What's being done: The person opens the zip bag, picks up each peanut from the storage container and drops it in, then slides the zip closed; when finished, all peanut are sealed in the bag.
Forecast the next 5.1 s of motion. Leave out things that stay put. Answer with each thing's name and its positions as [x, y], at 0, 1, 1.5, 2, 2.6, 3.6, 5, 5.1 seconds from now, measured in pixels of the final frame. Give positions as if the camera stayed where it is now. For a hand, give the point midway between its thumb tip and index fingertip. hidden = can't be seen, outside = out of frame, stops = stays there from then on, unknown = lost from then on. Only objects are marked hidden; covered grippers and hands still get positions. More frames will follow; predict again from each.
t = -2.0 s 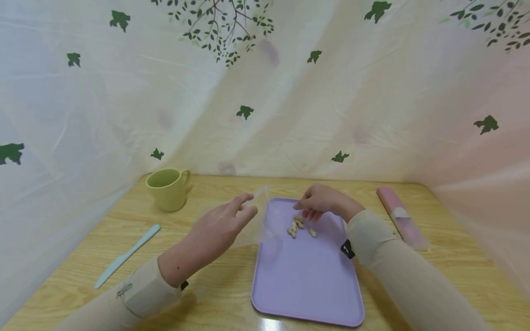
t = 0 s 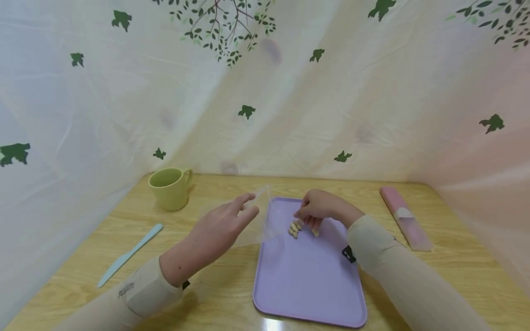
peanut in shell: [299, 221] [288, 211] [280, 214] hidden hidden hidden hidden hidden
peanut in shell: [316, 233] [316, 233] [316, 233] [316, 233] [316, 233] [316, 233] [300, 216] [297, 214]
right hand: [300, 218] [288, 210] [280, 214] [279, 217] [281, 214] [313, 226] [301, 219] [298, 216]

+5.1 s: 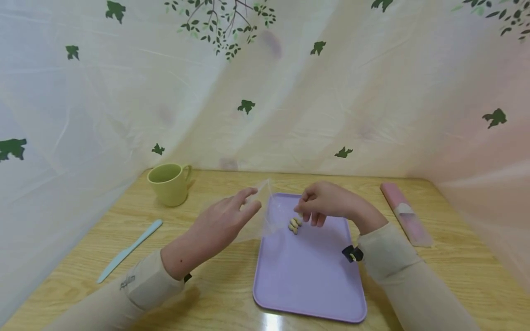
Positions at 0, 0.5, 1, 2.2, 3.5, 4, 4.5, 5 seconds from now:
peanut in shell: [298, 211] [282, 212] hidden hidden hidden hidden hidden hidden
peanut in shell: [298, 222] [298, 222] [298, 222] [298, 222] [297, 222] [297, 209] [287, 206] [274, 232]
right hand: [299, 212] [283, 212] [281, 211] [295, 208] [302, 226] [302, 215] [291, 211] [280, 220]

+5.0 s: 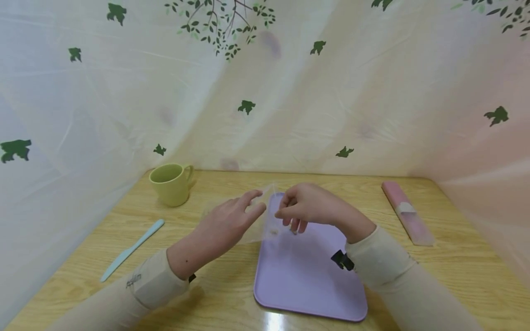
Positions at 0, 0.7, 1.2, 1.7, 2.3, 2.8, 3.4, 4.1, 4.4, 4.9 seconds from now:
peanut in shell: [294, 224] [294, 224] [294, 224] [294, 224] [293, 226] [302, 218] [295, 212] [274, 228] hidden hidden
right hand: [280, 219] [289, 210] [295, 208] [294, 223] [294, 223] [303, 218] [296, 210] [282, 217] [283, 216] [295, 202]

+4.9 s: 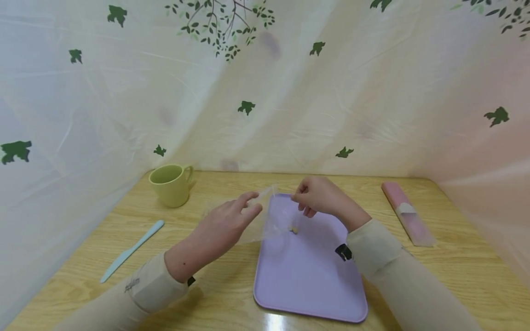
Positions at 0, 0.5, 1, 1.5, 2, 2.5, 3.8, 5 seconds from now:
clear plastic zip bag: [244, 220] [244, 221] [242, 221] [240, 220] [240, 219] [240, 220] [227, 212] [228, 221]
peanut in shell: [294, 231] [292, 230] [292, 229] [292, 208] [277, 206] [266, 227] hidden hidden
left hand: [251, 211] [251, 212] [252, 213] [250, 212] [249, 211] [249, 212] [229, 188] [205, 169]
right hand: [294, 203] [295, 230] [294, 229] [294, 210] [278, 208] [276, 207] [258, 215] [265, 205]

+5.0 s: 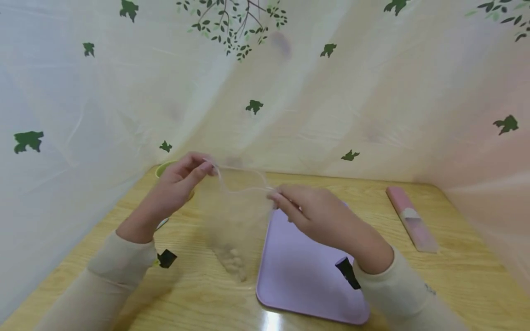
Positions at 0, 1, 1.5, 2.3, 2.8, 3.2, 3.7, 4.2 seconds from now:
clear plastic zip bag: [236, 220] [234, 209] [231, 210] [233, 213] [233, 216] [234, 216] [233, 210] [232, 202]
left hand: [213, 167] [206, 168] [218, 180] [232, 188] [240, 190] [240, 194] [236, 174] [225, 156]
right hand: [274, 205] [271, 193] [257, 192] [251, 198] [250, 198] [252, 199] [268, 164] [288, 167]

